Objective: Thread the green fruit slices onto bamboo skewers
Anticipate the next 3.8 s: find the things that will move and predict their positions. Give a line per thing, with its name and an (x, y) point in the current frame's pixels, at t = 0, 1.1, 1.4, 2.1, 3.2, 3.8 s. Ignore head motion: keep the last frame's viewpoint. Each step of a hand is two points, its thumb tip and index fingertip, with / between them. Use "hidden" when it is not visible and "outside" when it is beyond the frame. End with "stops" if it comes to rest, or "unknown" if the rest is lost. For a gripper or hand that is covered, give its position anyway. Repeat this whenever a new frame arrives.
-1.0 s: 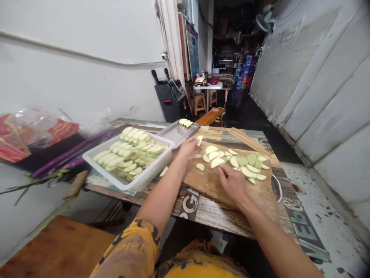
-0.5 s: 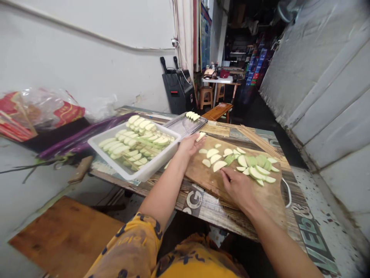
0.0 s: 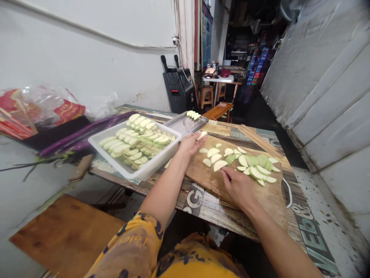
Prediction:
bamboo skewer with green slices: (215, 158) (216, 158) (217, 158) (218, 158) (222, 154) (243, 145)
pale green half-moon slice: hidden (205, 136) (206, 136) (209, 139) (217, 142) (240, 129)
right hand: (223, 171)/(220, 173) (224, 171)/(220, 174) (224, 171)/(220, 174) (224, 171)/(221, 175) (227, 168)/(224, 169) (242, 160)/(237, 160)

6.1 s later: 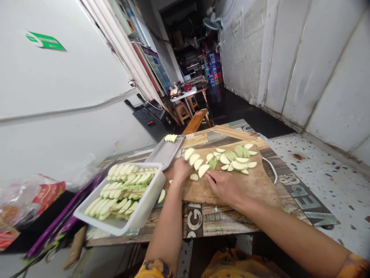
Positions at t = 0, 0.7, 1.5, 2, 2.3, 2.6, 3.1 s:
pale green half-moon slice: (189, 154) (191, 150) (195, 147) (187, 155) (182, 154) stops

